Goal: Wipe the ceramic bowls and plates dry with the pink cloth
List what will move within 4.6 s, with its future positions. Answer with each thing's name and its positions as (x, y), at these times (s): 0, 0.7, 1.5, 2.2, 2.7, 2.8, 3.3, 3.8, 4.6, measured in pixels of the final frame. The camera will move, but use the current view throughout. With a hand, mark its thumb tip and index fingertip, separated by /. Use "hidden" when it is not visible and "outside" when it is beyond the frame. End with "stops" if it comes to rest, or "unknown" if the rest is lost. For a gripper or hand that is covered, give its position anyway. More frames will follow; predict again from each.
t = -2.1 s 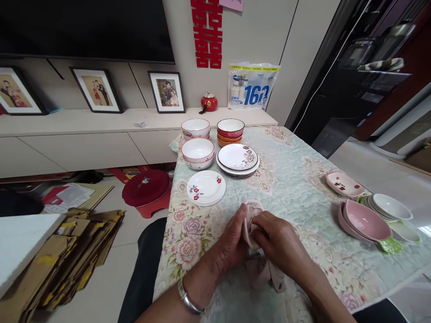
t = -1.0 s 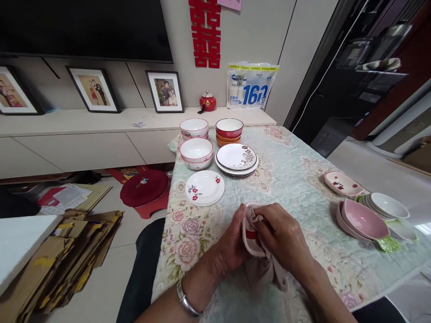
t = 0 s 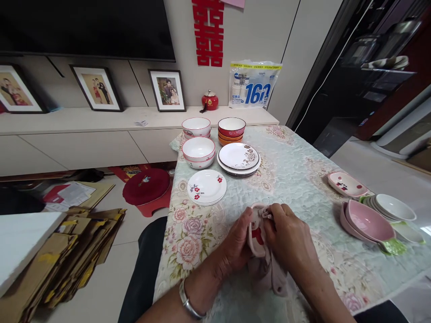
pink cloth: (273, 269) (265, 267) (270, 272) (274, 255) (279, 258) (278, 259) (278, 256) (269, 250) (272, 251)
small square dish with red pattern: (258, 231) (255, 224) (251, 222) (252, 221) (259, 220) (261, 218) (267, 217) (256, 214) (262, 216)
left hand: (250, 206)/(269, 212) (244, 204)/(270, 216) (249, 208)/(259, 202) (237, 196)/(259, 200) (253, 207)/(256, 202) (264, 218)/(252, 199) (259, 228)/(270, 231) (265, 219)/(261, 223) (266, 221)/(261, 224)
right hand: (269, 216)/(270, 220) (253, 235)/(250, 240) (251, 234)/(246, 235) (268, 204)/(264, 207) (268, 205)/(273, 215) (271, 204)/(278, 216) (275, 202)/(283, 214) (271, 210)/(268, 207) (273, 205)/(273, 208)

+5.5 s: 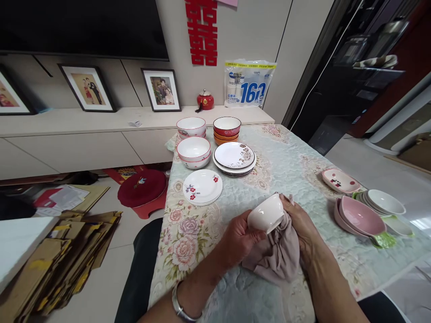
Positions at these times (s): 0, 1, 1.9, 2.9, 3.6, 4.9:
pink cloth: (277, 249) (268, 249) (260, 242) stops
small square dish with red pattern: (266, 214) (256, 214) (238, 197) (300, 168) (341, 172) (338, 176)
left hand: (272, 234)/(270, 222) (263, 227)/(264, 215) (238, 200)/(234, 183) (252, 207)/(256, 204) (257, 213)/(257, 210) (258, 220)/(258, 216)
right hand: (277, 194)/(273, 200) (269, 201)/(261, 191) (263, 203)/(260, 192) (308, 179)/(305, 181) (346, 180)/(343, 183) (253, 188)/(248, 188)

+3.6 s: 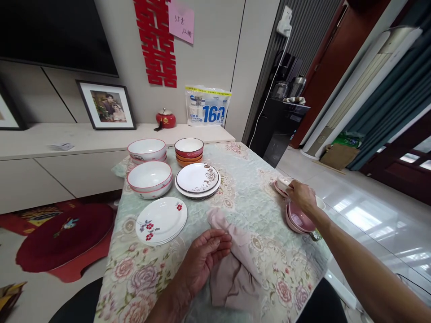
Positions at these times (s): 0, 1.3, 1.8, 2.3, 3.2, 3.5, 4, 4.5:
pink cloth: (234, 266) (234, 266) (234, 266) (234, 266) (234, 266) (234, 266) (229, 277) (237, 224)
small white plate with red flowers: (162, 220) (162, 220) (162, 220) (161, 220) (187, 221) (217, 230) (209, 230) (211, 235)
left hand: (224, 238)/(224, 234) (225, 246)/(225, 241) (228, 253)/(233, 242) (229, 251)/(233, 239) (219, 236)/(224, 233) (187, 220)/(210, 214) (207, 230)/(205, 216) (213, 241)/(208, 216)
right hand: (290, 189)/(289, 191) (218, 213)/(214, 213) (175, 218)/(189, 213) (177, 219)/(186, 218) (206, 215)/(209, 217) (231, 226)/(233, 228) (230, 253)/(225, 240) (244, 220)/(244, 213)

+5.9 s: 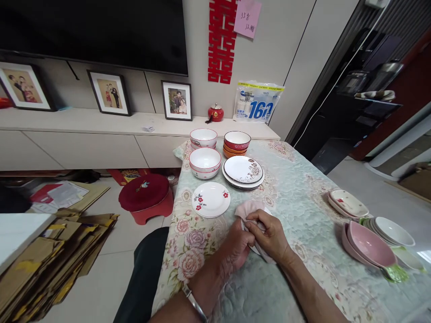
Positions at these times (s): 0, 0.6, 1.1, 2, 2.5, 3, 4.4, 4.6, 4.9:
pink cloth: (252, 215) (257, 228) (260, 237) (255, 238) (270, 238) (270, 241) (263, 246) (265, 250) (279, 247)
small white plate with red flowers: (255, 233) (256, 233) (257, 234) (258, 238) (260, 234) (261, 235) (264, 250) (263, 250) (256, 233)
left hand: (255, 245)/(258, 222) (258, 247)/(261, 212) unknown
right hand: (248, 221)/(246, 222) (254, 212)/(251, 207) (254, 216)/(251, 215) (251, 222)/(243, 217) (267, 210)/(264, 208) (264, 212)/(262, 210) (256, 220)/(250, 217) (254, 218)/(248, 215) (270, 210)/(269, 212)

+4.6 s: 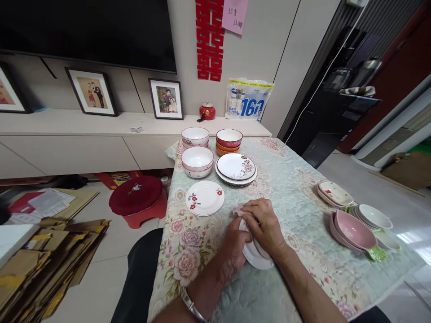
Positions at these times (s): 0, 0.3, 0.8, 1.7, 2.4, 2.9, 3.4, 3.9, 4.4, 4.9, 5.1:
pink cloth: (257, 242) (271, 238) (242, 210) (248, 215) (262, 236) (255, 236) (257, 236) (256, 238) (257, 241) (255, 238) (260, 237)
small white plate with red flowers: (257, 243) (250, 227) (253, 235) (254, 238) (251, 229) (251, 233) (251, 232) (248, 228) (251, 232) (252, 237) (250, 230)
left hand: (255, 241)/(256, 220) (247, 233)/(248, 206) (253, 240)/(252, 218) (253, 240)/(252, 220) (249, 230)/(246, 203) (251, 218)/(251, 215) (249, 221)/(246, 204) (244, 211)/(247, 206) (247, 211)/(246, 206) (252, 215)/(255, 210) (249, 213)/(249, 206)
right hand: (247, 213)/(242, 210) (263, 205)/(263, 207) (242, 218)/(240, 220) (246, 217)/(240, 213) (258, 208)/(256, 208) (250, 214)/(246, 213) (257, 212)/(254, 213) (250, 215)/(247, 215) (254, 215)/(251, 217) (251, 215)/(247, 216) (259, 211)/(257, 212)

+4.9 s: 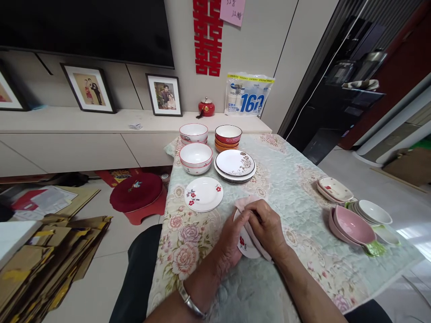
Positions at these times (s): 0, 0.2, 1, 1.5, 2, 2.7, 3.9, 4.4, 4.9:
pink cloth: (253, 233) (258, 232) (255, 235) (257, 234) (246, 221) (242, 227) (270, 235) (285, 232) (289, 227)
small white plate with red flowers: (250, 232) (248, 225) (246, 227) (245, 218) (243, 219) (244, 219) (250, 225) (262, 218) (263, 216)
left hand: (250, 210)/(253, 206) (247, 208)/(247, 202) (254, 215)/(249, 201) (241, 204)/(241, 197) (229, 199)/(245, 200) (230, 199)/(245, 199) (235, 201)/(245, 200) (254, 238)/(267, 220) (260, 230)/(266, 218)
right hand: (250, 211)/(245, 212) (258, 207)/(255, 208) (253, 207)/(249, 206) (258, 207)/(253, 206) (241, 223)/(239, 228) (240, 228)/(238, 234) (260, 205)/(257, 208) (271, 203)/(271, 208) (281, 197)/(276, 205)

